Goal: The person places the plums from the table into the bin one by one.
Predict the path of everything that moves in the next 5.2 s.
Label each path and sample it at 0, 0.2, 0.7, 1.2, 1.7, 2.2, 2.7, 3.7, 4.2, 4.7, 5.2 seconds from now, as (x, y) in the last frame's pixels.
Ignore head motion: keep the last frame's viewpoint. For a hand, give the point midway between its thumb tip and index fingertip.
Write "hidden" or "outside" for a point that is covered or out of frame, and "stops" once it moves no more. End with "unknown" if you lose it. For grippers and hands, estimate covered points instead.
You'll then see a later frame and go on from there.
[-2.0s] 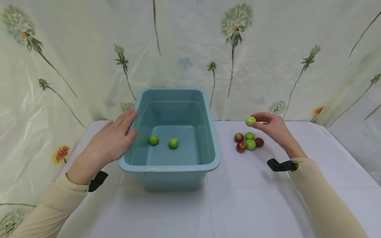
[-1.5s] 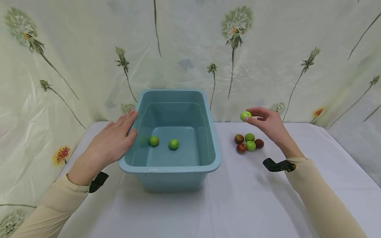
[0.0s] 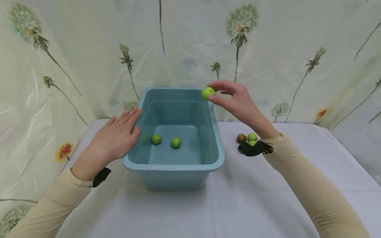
green plum: (208, 93) (201, 94) (190, 100) (181, 112) (178, 120) hidden hidden hidden hidden hidden hidden
right hand: (216, 94) (209, 94) (196, 101) (187, 113) (185, 119) (190, 113) (210, 107) (234, 112) (245, 118) (257, 124) (265, 134)

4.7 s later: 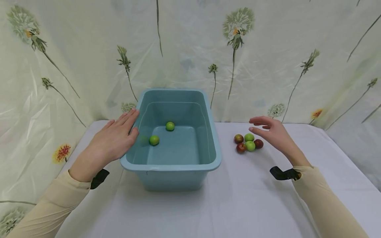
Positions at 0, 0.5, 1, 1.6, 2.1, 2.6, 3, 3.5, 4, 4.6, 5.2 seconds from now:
dark red plum: (258, 143) (258, 143) (258, 143) (259, 143) (259, 139) (254, 135) (248, 133) (242, 129) (237, 122) (227, 111) (212, 101)
right hand: (254, 125) (262, 134) (262, 140) (262, 141) (263, 138) (258, 134) (253, 131) (248, 127) (244, 121) (234, 111) (220, 101)

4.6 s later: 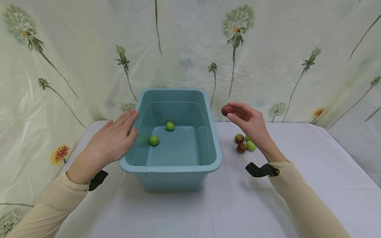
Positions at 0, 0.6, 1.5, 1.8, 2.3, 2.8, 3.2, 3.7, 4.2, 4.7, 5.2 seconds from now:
dark red plum: (227, 110) (212, 100) (187, 103) (181, 108) (176, 117) (193, 151) stops
right hand: (234, 110) (220, 101) (195, 104) (188, 108) (184, 116) (187, 114) (199, 109) (217, 108) (235, 114) (248, 120) (254, 125)

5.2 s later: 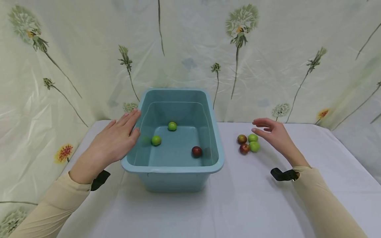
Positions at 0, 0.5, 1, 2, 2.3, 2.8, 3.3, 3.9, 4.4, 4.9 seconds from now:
green plum: (252, 138) (252, 138) (252, 138) (251, 132) (247, 128) (241, 123) (236, 119) (228, 109) (219, 101) (203, 99)
right hand: (257, 125) (258, 132) (258, 135) (256, 131) (252, 127) (246, 123) (242, 118) (234, 109) (226, 101) (212, 99)

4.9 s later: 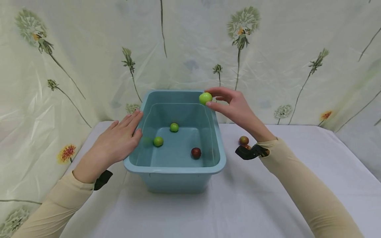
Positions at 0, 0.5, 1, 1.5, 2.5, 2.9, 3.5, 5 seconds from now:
green plum: (205, 99) (191, 104) (182, 114) (183, 144) stops
right hand: (213, 99) (199, 104) (191, 116) (190, 118) (213, 110) (225, 110) (244, 118) (266, 146)

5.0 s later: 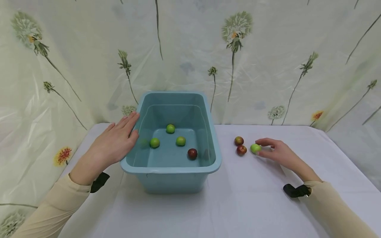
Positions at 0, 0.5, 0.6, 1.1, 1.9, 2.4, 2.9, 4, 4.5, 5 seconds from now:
green plum: (255, 149) (255, 148) (254, 147) (249, 143) (237, 132) (229, 122) (220, 112) (191, 106) (181, 114) (176, 126)
right hand: (261, 146) (258, 146) (257, 146) (253, 142) (242, 131) (235, 122) (227, 112) (199, 106) (187, 114) (184, 119)

